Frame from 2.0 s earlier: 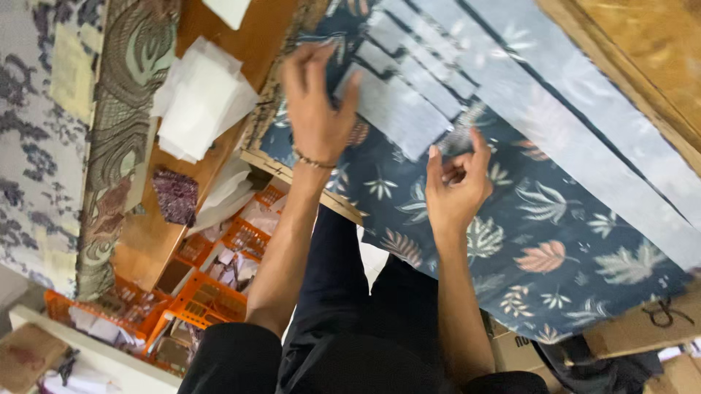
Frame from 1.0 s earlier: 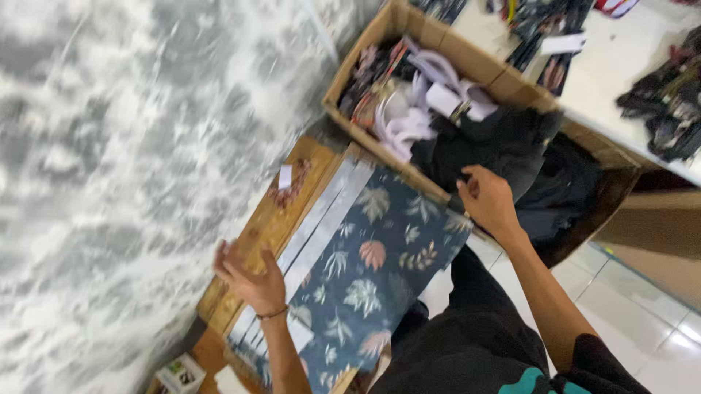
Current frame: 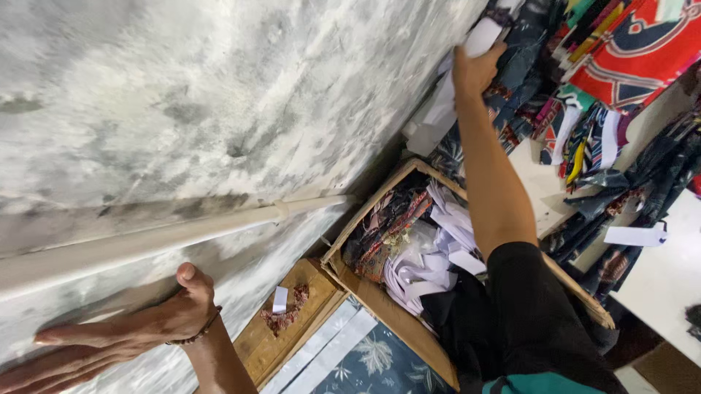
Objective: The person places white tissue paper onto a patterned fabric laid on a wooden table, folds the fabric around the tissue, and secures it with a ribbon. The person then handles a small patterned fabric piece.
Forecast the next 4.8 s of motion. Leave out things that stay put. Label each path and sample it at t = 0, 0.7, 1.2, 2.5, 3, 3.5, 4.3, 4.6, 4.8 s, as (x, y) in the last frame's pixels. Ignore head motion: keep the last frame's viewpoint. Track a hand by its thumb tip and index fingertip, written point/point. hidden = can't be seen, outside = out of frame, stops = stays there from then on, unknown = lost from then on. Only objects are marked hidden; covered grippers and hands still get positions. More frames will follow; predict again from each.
bunch of long white strips: (482, 38) (591, 80) (548, 74) (504, 97) (504, 97) (504, 97) (504, 97) (504, 97) hidden
large bundle of white tissue sheets: hidden hidden hidden hidden hidden (467, 58) (417, 380) outside outside
beige patterned ribbon: hidden hidden hidden hidden hidden hidden (411, 389) outside outside
left hand: (176, 272)/(53, 331) (181, 273)/(74, 331) (175, 275)/(73, 335) (194, 300)/(123, 350) (176, 298)/(112, 345) (157, 267)/(45, 336) outside outside outside
right hand: (458, 38)/(501, 28) (682, 24)/(640, 42) (624, 36)/(593, 39) (466, 39)/(490, 42) unknown

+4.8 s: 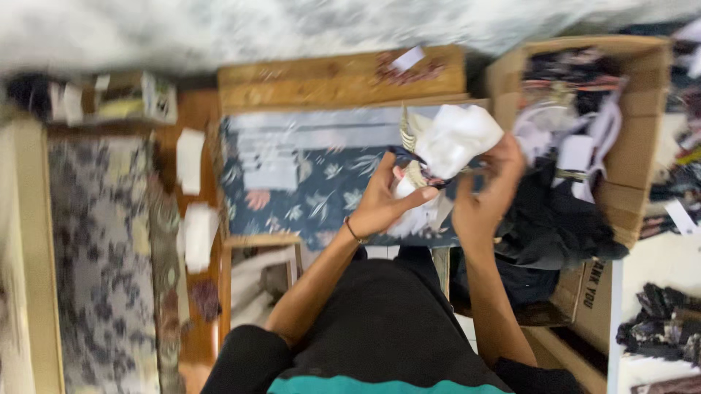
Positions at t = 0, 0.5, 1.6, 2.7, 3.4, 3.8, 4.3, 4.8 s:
large bundle of white tissue sheets: (440, 164) (281, 205) (279, 223) (291, 225) (302, 228) (317, 232) (316, 228) (276, 209)
beige patterned ribbon: (416, 159) (274, 214) (278, 228) (290, 226) (292, 226) (322, 229) (325, 234) (334, 220)
left hand: (431, 191)/(420, 157) (289, 235)/(273, 198) (253, 219)/(290, 219) (272, 224)/(300, 219) (293, 220)/(318, 230) (308, 229)/(333, 239) (313, 233)/(331, 230) (272, 222)/(279, 196)
right hand: (468, 172)/(500, 135) (274, 220)/(271, 206) (287, 228)/(288, 223) (296, 228)/(290, 222) (300, 235)/(304, 222) (311, 225)/(312, 201) (331, 253)/(333, 251) (406, 236)/(401, 241)

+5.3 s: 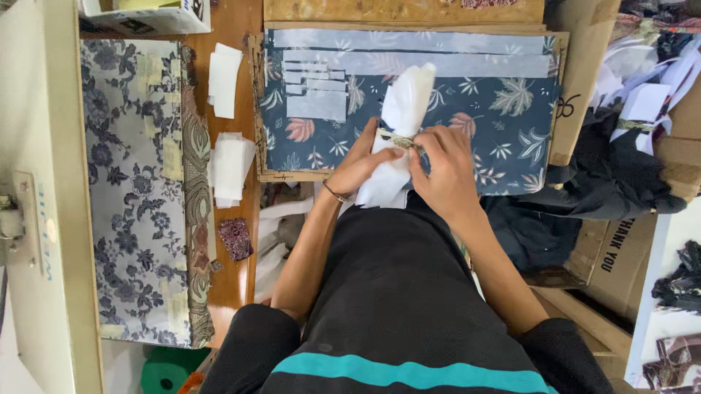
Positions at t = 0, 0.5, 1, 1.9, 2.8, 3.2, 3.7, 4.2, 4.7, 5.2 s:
large bundle of white tissue sheets: (396, 136) (410, 140) (402, 137) (415, 139) (404, 138) (401, 144) (405, 141) (415, 136) (425, 151) (422, 130)
beige patterned ribbon: (401, 141) (412, 145) (412, 140) (417, 142) (411, 140) (409, 146) (409, 141) (410, 147) (432, 128) (409, 134)
left hand: (398, 150)/(378, 117) (411, 155)/(403, 127) (403, 146)/(391, 123) (419, 151)/(406, 124) (398, 142)/(397, 124) (393, 146)/(402, 153) (403, 150)/(384, 127) (409, 157)/(395, 123) (399, 163)/(406, 128) (403, 157)/(396, 126)
right hand: (412, 150)/(416, 141) (427, 157)/(429, 152) (445, 151)/(445, 145) (429, 152)/(436, 148) (422, 151)/(426, 142) (431, 129)/(437, 126) (420, 150)/(422, 146) (425, 155)/(426, 153) (449, 99)/(453, 98) (411, 155)/(414, 146)

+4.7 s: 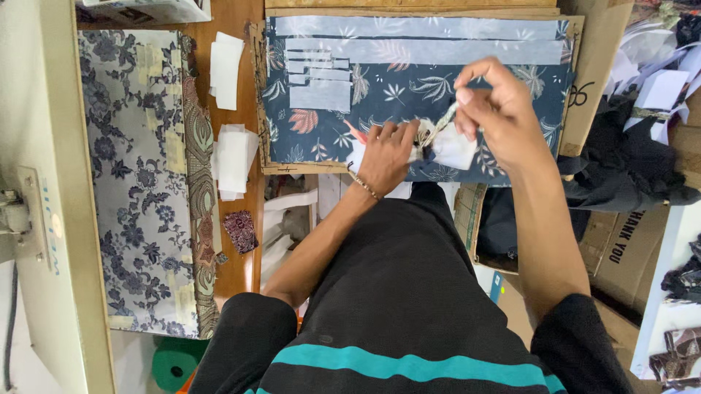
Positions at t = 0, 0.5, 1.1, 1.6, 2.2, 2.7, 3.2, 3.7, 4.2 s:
large bundle of white tissue sheets: (433, 144) (429, 123) (437, 117) (432, 120) (429, 132) (419, 124) (427, 134) (433, 141) (388, 108)
beige patterned ribbon: (440, 123) (416, 128) (432, 124) (436, 124) (429, 117) (428, 125) (442, 141) (472, 135) (477, 138)
left hand: (405, 157)/(413, 121) (410, 151)/(403, 119) (430, 140)/(413, 116) (431, 141)/(410, 120) (433, 149)/(412, 116) (418, 138)/(413, 103) (410, 141)/(432, 143) (423, 148)/(423, 115) (384, 118)/(395, 115)
right hand: (459, 92)/(463, 91) (418, 150)/(422, 141) (427, 142)/(433, 137) (429, 142)/(433, 141) (451, 152)/(458, 144) (440, 139)/(452, 112) (486, 172)/(467, 152) (491, 158)/(495, 145) (538, 141)/(520, 155)

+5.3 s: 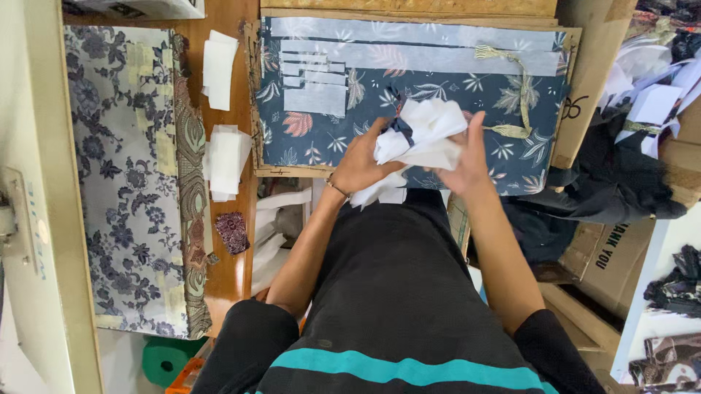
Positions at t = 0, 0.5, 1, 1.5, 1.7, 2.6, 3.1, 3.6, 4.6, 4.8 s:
large bundle of white tissue sheets: (417, 140) (416, 124) outside outside outside stops
beige patterned ribbon: (524, 93) (524, 93) (524, 93) (524, 93) (524, 93) (524, 93) (470, 58) outside outside outside
small stack of white tissue pieces with navy tie: (395, 139) (397, 117) outside (361, 75) (395, 40) (420, 131) (382, 159) (369, 166) (456, 99) (449, 107)
left hand: (404, 168)/(395, 120) (413, 134)/(401, 94) outside (378, 68)/(348, 77) (416, 43)/(383, 47) (441, 134)/(426, 119) (397, 154)/(382, 144) (379, 162)/(365, 151) (457, 107)/(449, 76) (447, 100)/(446, 88)
right hand: (482, 118)/(430, 114) (451, 104)/(442, 89) outside outside outside (491, 127)/(501, 92) (474, 40)/(478, 47) outside (465, 81)/(470, 76) (474, 81)/(477, 80)

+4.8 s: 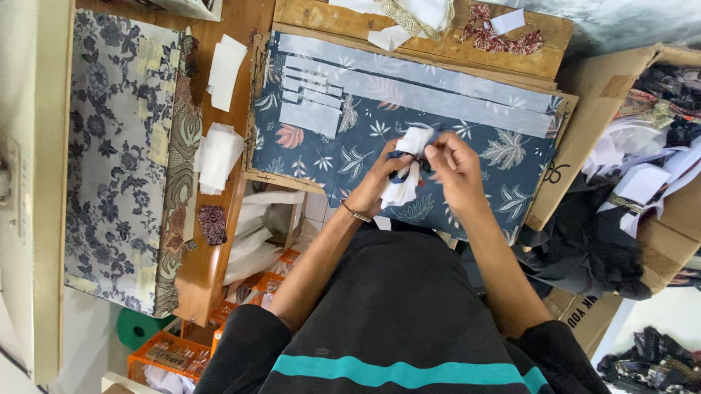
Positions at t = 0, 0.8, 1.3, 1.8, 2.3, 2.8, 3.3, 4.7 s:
small stack of white tissue pieces with navy tie: (406, 164) (380, 154) (362, 147) (410, 167) (408, 165) (394, 166) (391, 159) (407, 155)
left hand: (405, 157)/(412, 142) (377, 152)/(382, 128) (358, 148)/(365, 123) (411, 184)/(413, 136) (407, 184)/(408, 142) (394, 172)/(407, 168) (380, 160)/(406, 155) (414, 167)/(419, 127)
right hand: (429, 147)/(433, 146) (396, 188)/(397, 182) (499, 152)/(511, 140) (420, 179)/(423, 172) (406, 177)/(413, 175) (412, 134)/(425, 106) (420, 153)/(421, 141) (407, 139)/(417, 136)

